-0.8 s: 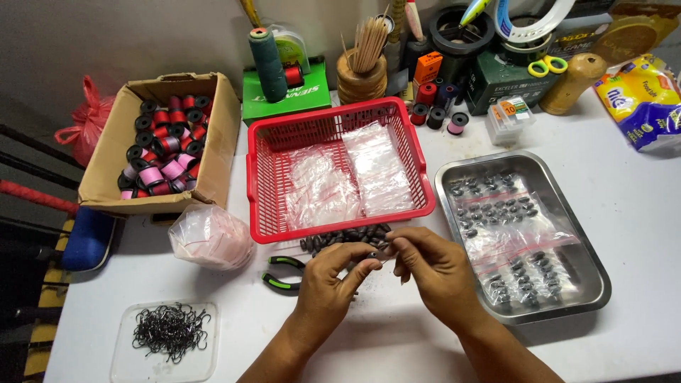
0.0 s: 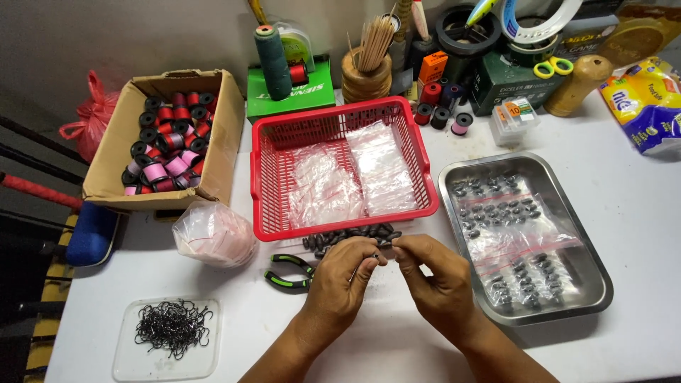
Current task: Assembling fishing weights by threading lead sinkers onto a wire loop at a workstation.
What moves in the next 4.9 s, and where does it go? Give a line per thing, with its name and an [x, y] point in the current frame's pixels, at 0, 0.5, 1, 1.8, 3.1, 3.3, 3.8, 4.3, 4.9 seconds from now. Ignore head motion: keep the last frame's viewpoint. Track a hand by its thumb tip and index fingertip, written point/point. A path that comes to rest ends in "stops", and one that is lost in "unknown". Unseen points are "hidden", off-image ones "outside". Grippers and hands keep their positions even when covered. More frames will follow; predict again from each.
left hand: [374, 261]/[383, 260] [366, 257]/[374, 279] [380, 260]/[379, 255] [378, 258]/[382, 253] [376, 259]/[382, 254] [376, 261]/[384, 259] [380, 261]/[379, 249] [384, 263]/[374, 257] [381, 263]/[379, 252]
right hand: [396, 254]/[391, 246] [393, 253]/[387, 246] [396, 250]/[390, 248] [396, 252]/[391, 245] [396, 252]/[389, 240] [395, 253]/[387, 238] [384, 260]/[377, 245] [388, 258]/[381, 244] [390, 258]/[383, 245]

